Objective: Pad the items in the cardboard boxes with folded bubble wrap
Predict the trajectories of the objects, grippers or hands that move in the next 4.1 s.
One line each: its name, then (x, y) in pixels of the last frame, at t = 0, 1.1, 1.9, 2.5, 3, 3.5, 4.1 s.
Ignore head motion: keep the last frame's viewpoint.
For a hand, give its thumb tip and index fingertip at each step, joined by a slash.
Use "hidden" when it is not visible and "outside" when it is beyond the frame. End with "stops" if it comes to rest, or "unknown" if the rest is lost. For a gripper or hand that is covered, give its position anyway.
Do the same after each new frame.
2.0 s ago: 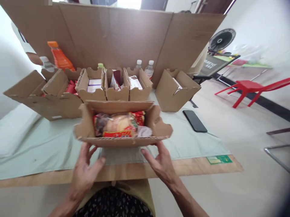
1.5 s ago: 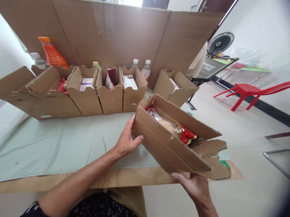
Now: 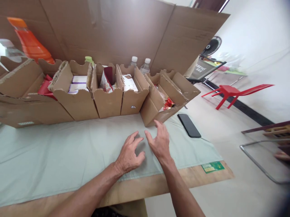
cardboard box with white carton: (133, 92) (134, 100) (131, 142) (111, 123) (114, 125) (113, 118) (115, 115)
white product carton: (129, 83) (135, 92) (128, 143) (109, 118) (112, 127) (110, 111) (109, 107)
left hand: (141, 153)/(143, 139) (122, 130)/(116, 119) (75, 162)/(90, 136) (90, 142)/(84, 131) (92, 141)/(91, 141) (91, 141)/(76, 128) (85, 140)/(83, 127)
right hand: (148, 130)/(155, 120) (147, 109)/(143, 110) (152, 164)/(153, 153) (128, 139)/(131, 132) (130, 142)/(129, 143) (129, 138)/(134, 126) (126, 138)/(129, 129)

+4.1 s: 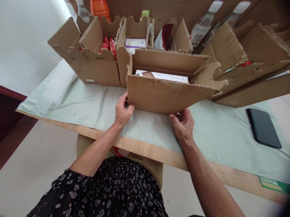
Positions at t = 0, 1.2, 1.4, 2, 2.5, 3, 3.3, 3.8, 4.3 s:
cardboard box with white carton: (168, 86) (165, 89) (164, 88) (164, 88) (162, 91) (167, 89) (165, 86) (167, 91) hidden
white product carton: (162, 77) (162, 81) (162, 78) (161, 80) (160, 81) (164, 79) (157, 83) (161, 86) (175, 88)
left hand: (131, 105)/(131, 93) (134, 105)/(130, 91) (136, 107)/(129, 89) (137, 108)/(132, 90) (137, 108)/(133, 93) (137, 104)/(127, 85) (141, 101)/(138, 75) (140, 108)/(137, 80) unknown
right hand: (170, 114)/(174, 107) (209, 107)/(213, 96) (211, 72)/(205, 66) (195, 71)/(189, 67) (196, 112)/(189, 105) (187, 84)/(171, 71) (172, 93)/(155, 74) (179, 93)/(163, 75) (194, 93)/(180, 74)

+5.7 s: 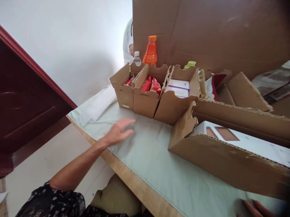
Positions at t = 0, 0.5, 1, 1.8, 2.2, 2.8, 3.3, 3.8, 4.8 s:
bubble wrap sheet: hidden (100, 104) (124, 180) (146, 179) (146, 182) (150, 163) (151, 162) (153, 153) (150, 160)
left hand: (131, 130)/(134, 121) (99, 104)/(97, 106) (108, 166)/(117, 154) (140, 143)/(138, 124) (128, 215)/(146, 214) (134, 176)/(138, 156) (135, 186)/(143, 169) (140, 164)/(148, 159) (137, 169)/(131, 148)

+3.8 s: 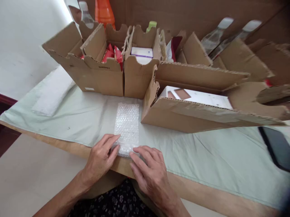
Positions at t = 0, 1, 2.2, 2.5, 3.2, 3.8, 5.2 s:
cardboard box with white carton: (199, 102) (199, 102) (199, 102) (198, 111) (192, 110) (199, 108) (213, 129)
white product carton: (197, 98) (197, 98) (197, 98) (197, 98) (197, 98) (197, 98) (219, 119)
bubble wrap sheet: (127, 130) (125, 137) (243, 159) (190, 81) (164, 96) (161, 94) (191, 135)
left hand: (117, 144)/(123, 136) (112, 150)/(105, 132) (155, 156)/(152, 108) (158, 109)/(164, 108) (160, 111)/(163, 108) (145, 121)/(139, 96) (186, 199)/(199, 166)
right hand: (136, 159)/(129, 153) (134, 150)/(129, 143) (252, 148)/(245, 134) (208, 69)/(216, 70) (163, 96)/(161, 100) outside (276, 120)/(247, 102)

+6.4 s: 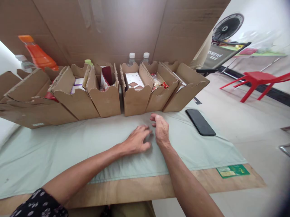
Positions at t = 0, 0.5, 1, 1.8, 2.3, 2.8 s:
cardboard box with maroon and white pouch: (106, 92) (106, 92) (106, 92) (139, 152) (140, 152) (126, 117)
left hand: (149, 144)/(156, 132) (93, 138)/(98, 135) (78, 135)/(83, 129) (81, 136)/(83, 129) (99, 187)/(105, 165) (103, 144)/(101, 132)
right hand: (157, 114)/(150, 115) (123, 111)/(122, 100) (110, 114)/(111, 118) (196, 177)/(194, 154) (156, 174)/(153, 159) (139, 136)/(143, 134)

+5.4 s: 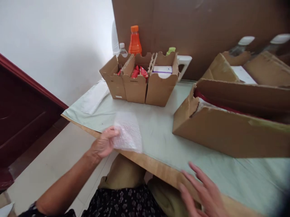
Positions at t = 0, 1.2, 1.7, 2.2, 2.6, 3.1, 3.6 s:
bubble wrap sheet: (128, 133) (168, 169) (172, 172) (174, 159) (173, 159) (178, 160) (173, 158)
left hand: (121, 130)/(122, 129) (179, 200)/(187, 213) (193, 214)/outside (134, 162)/(135, 141) (150, 151)/(147, 136) (150, 150)/(152, 134) (150, 150)/(153, 137)

